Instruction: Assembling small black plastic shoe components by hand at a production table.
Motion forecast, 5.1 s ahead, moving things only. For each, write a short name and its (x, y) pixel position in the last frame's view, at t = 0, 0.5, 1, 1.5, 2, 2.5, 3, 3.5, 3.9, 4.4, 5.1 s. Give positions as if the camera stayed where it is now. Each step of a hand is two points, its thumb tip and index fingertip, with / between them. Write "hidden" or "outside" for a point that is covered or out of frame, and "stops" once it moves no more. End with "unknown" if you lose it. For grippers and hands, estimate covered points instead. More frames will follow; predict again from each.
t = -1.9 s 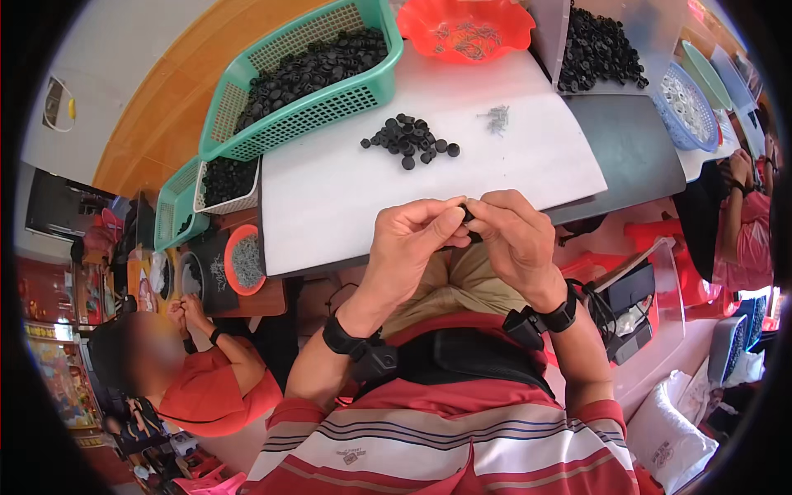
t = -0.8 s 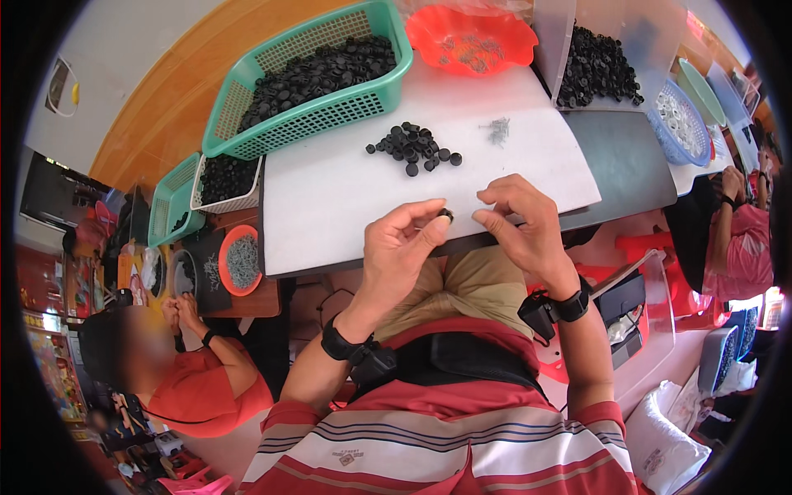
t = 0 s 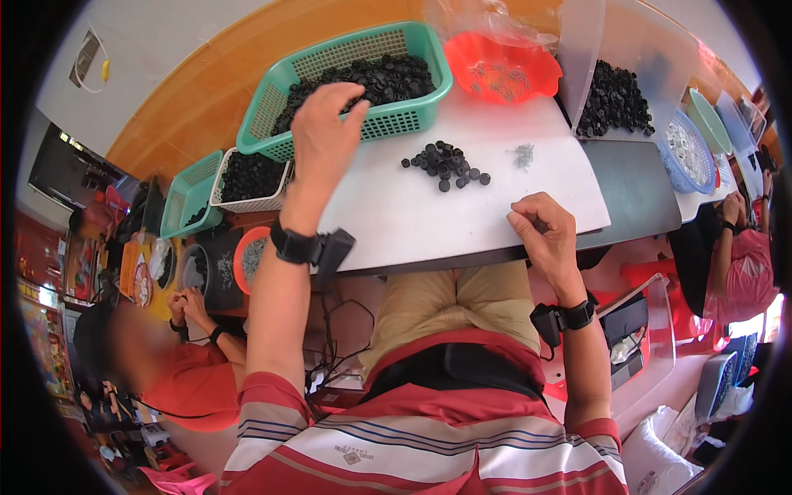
small black plastic base: hidden hidden hidden hidden hidden hidden (479, 213) (483, 221) (489, 228) (496, 227) (504, 222)
left hand: (363, 105)/(356, 88) (459, 198)/(459, 183) (463, 197)/(463, 190) (471, 213)/(472, 203) (474, 221)/(478, 210) (471, 218)/(474, 210) (472, 219)/(478, 207) (474, 224)/(480, 213) (476, 229)/(482, 220) (483, 225)/(489, 222) (489, 220)/(497, 208)
right hand: (512, 217)/(516, 212) (513, 218)/(515, 214) (512, 219)/(514, 213) (534, 180)/(535, 168) (533, 176)/(532, 166) (535, 186)/(531, 176) (492, 223)/(491, 211) (488, 232)/(487, 219) (486, 242)/(489, 213) (493, 240)/(497, 210) (501, 231)/(509, 216)

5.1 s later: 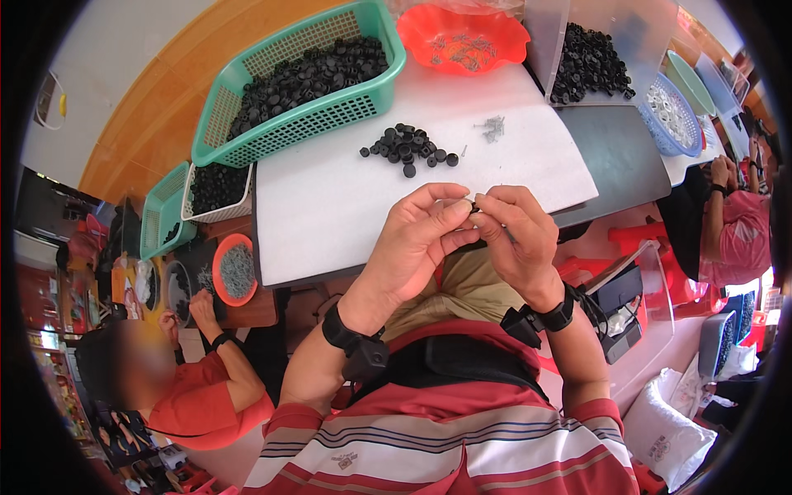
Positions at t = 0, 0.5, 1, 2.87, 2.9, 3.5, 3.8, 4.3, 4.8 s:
small black plastic base: (475, 205) (495, 195) (512, 190) (498, 191) (498, 191) (493, 201) stops
thin metal pin: (470, 199) (486, 190) (503, 186) hidden hidden hidden hidden hidden hidden
round black plastic cap: (452, 160) (452, 160) hidden (487, 199) (488, 199) (475, 195) (477, 198) (485, 201) (488, 203)
left hand: (457, 206)/(465, 191) (464, 190)/(458, 178) (450, 173)/(449, 164) (468, 197)/(476, 185) (469, 198)/(477, 187) (455, 195)/(466, 180) (455, 197)/(466, 183) (462, 201)/(473, 189) (466, 204)/(476, 192)
right hand: (473, 216)/(479, 199) (490, 203)/(500, 187) (508, 199)/(515, 185) (492, 201)/(502, 184) (492, 200)/(502, 183) (491, 210)/(499, 192) stops

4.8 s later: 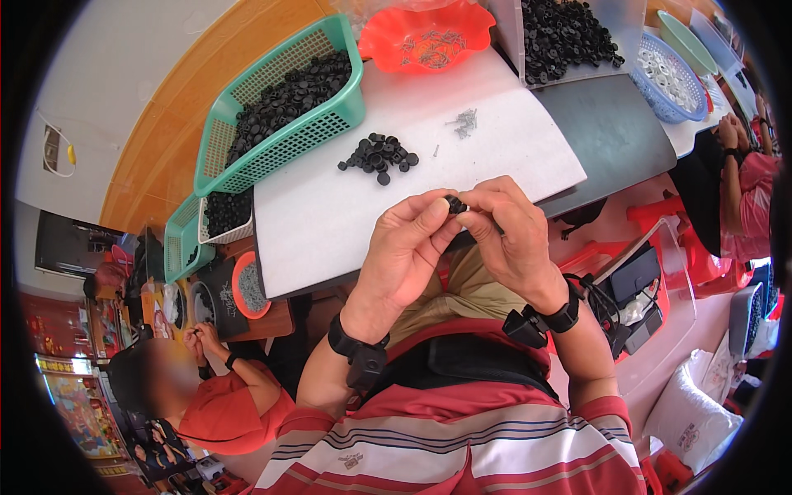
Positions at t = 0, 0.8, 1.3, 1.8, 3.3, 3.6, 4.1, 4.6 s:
round black plastic cap: (453, 203) (462, 211) (468, 217) hidden (351, 190) (260, 137) hidden hidden
left hand: (433, 206)/(445, 193) (446, 214)/(457, 198) (454, 221)/(463, 204) (462, 230)/(470, 214) (362, 199)/(351, 182) (271, 143)/(259, 131) (310, 160)/(303, 148) (349, 170)/(346, 155)
right hand: (461, 215)/(462, 195) (468, 221)/(471, 202) (475, 221)/(475, 205) (474, 230)/(476, 220) (487, 189)/(491, 187) stops

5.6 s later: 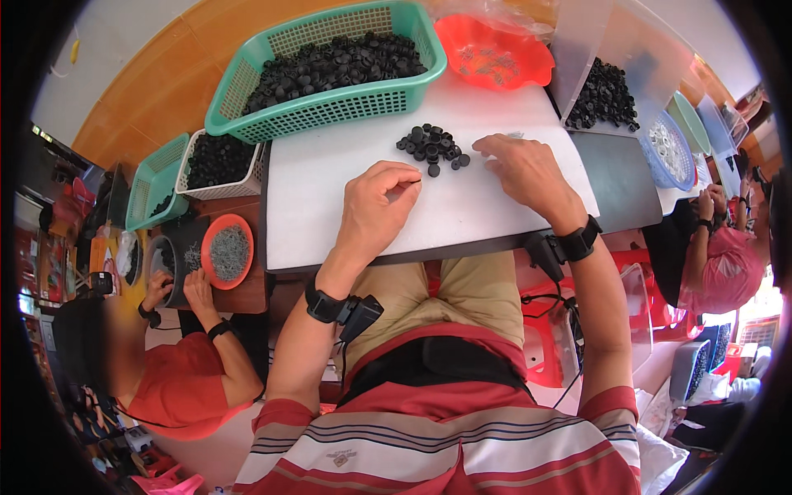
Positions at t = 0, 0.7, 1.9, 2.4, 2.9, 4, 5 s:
small black plastic base: (418, 181) (423, 186) (431, 200) (432, 203) (440, 201) (442, 196) (456, 187)
thin metal pin: hidden (475, 170) hidden hidden hidden (441, 187) (445, 181)
left hand: (414, 187)/(417, 176) (424, 198)/(422, 179) (431, 210)/(427, 184) (428, 211)/(427, 188) (432, 202)/(434, 181) (426, 198)/(433, 184) (396, 156)/(390, 138)
right hand: (495, 163)/(483, 150) (485, 173)/(475, 162) (446, 205)/(436, 194) (442, 218)/(433, 193) (439, 213)/(439, 188) (441, 209)/(444, 188) (451, 197)/(459, 180)

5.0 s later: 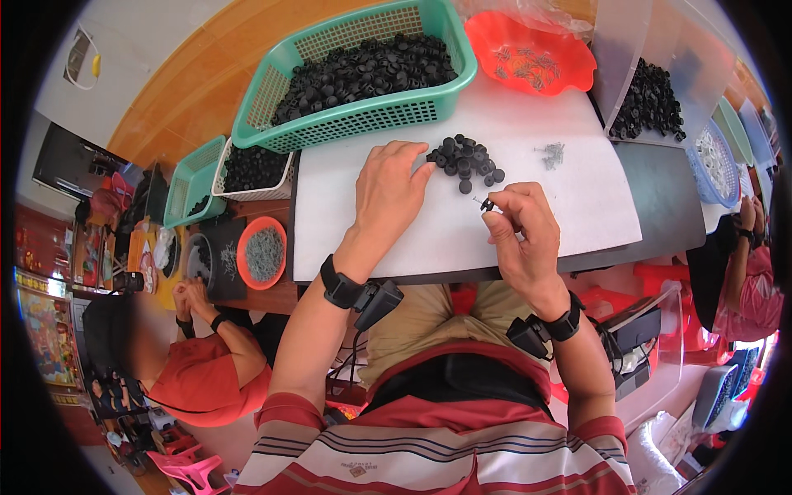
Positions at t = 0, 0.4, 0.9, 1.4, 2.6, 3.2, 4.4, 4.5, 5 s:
small black plastic base: (488, 205) (502, 198) (506, 195) (495, 200) (480, 206) (485, 203) (497, 200) (504, 196) (514, 191)
thin metal pin: (476, 199) (492, 194) (496, 190) (486, 196) hidden hidden (487, 194) (495, 193) (504, 187)
round black plastic cap: (431, 157) (446, 171) (466, 189) (461, 194) (470, 200) (470, 199) (398, 218) (381, 224) hidden
left hand: (428, 168)/(422, 148) (453, 198)/(454, 182) (467, 197)/(464, 180) (454, 197)/(463, 184) (452, 197)/(465, 185) (452, 195)/(467, 185) (399, 229)/(398, 211) (378, 234)/(376, 218) (310, 315)/(301, 309)
right hand: (483, 217)/(492, 199) (497, 208)/(504, 194) (503, 204)/(506, 190) (490, 212)/(499, 194) (479, 217)/(486, 197) (484, 213)/(492, 195) (496, 209)/(503, 194) (500, 208)/(506, 193) (513, 201)/(511, 187)

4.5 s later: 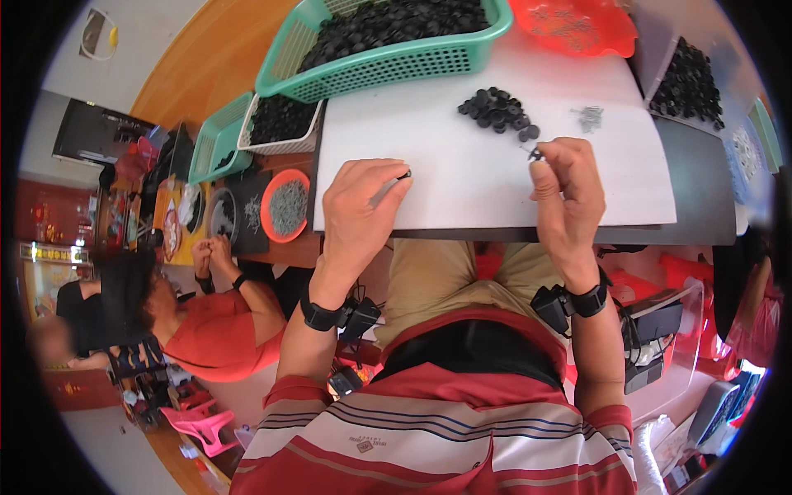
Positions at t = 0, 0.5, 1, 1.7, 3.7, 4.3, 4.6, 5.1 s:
small black plastic base: (536, 153) (546, 150) (534, 153) (683, 277) (697, 302) (692, 298) stops
thin metal pin: (526, 148) (536, 144) hidden hidden (697, 294) (692, 291) stops
round black plastic cap: (405, 174) hidden hidden hidden (681, 183) (680, 187) (674, 188) (676, 182)
left hand: (401, 186)/(400, 169) (328, 269)/(319, 262) (342, 258)/(332, 252) (641, 232)/(653, 222) (677, 177)/(683, 172) (676, 180)/(682, 176) (672, 190)/(676, 182) (672, 184)/(674, 174)
right hand: (531, 166)/(538, 150) (544, 159)/(543, 144) (531, 165)/(531, 152) (678, 283)/(687, 271) (693, 309)/(697, 298) (690, 305)/(692, 295) stops

